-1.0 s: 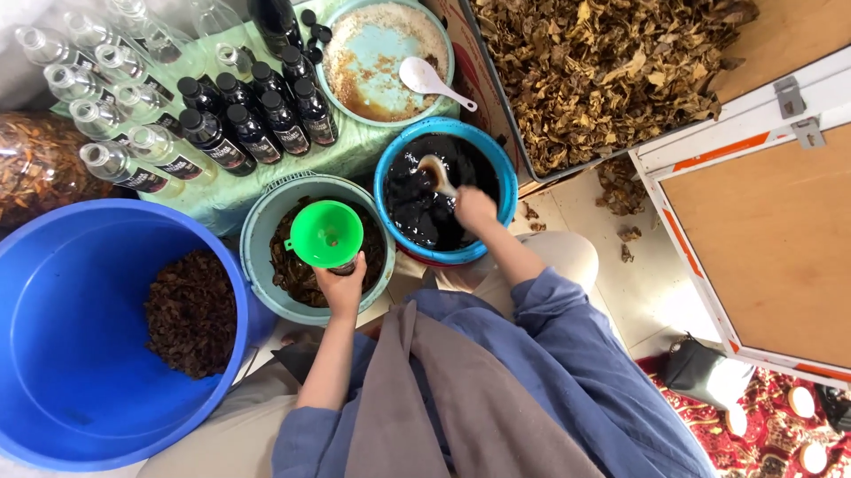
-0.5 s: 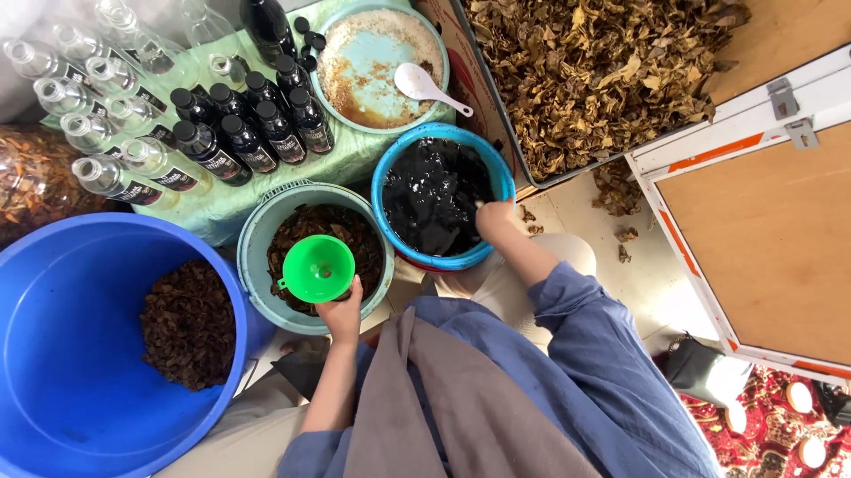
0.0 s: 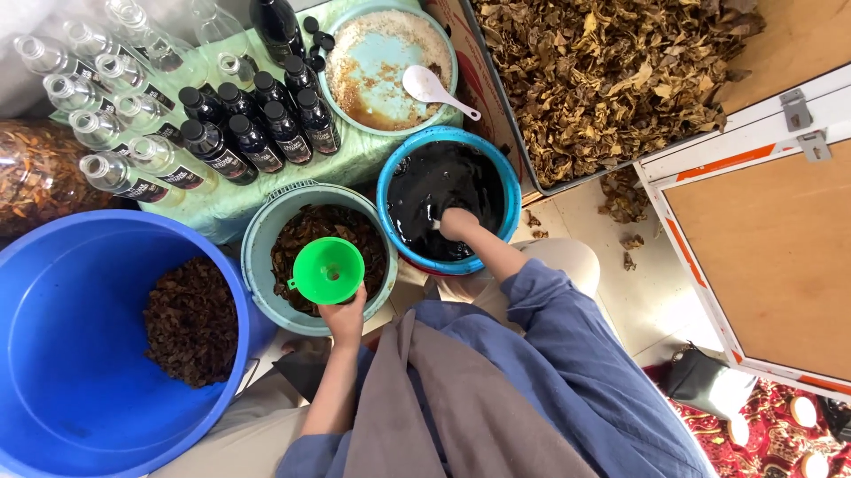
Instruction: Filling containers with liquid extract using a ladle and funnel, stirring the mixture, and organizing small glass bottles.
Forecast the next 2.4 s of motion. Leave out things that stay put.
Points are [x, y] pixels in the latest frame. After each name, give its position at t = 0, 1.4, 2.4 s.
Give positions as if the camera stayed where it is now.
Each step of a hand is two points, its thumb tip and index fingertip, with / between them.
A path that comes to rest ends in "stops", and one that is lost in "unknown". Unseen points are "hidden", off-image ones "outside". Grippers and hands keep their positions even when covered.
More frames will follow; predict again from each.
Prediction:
green plastic funnel: [328, 270] [332, 267] [348, 221]
white ladle: [436, 224] [433, 189] [440, 173]
small glass bottle: hidden [351, 298] [353, 257]
left hand: [360, 285]/[337, 274] [372, 284]/[343, 274] [372, 248]/[337, 231]
right hand: [443, 224]/[447, 230] [466, 206]/[461, 199] [479, 190]/[475, 195]

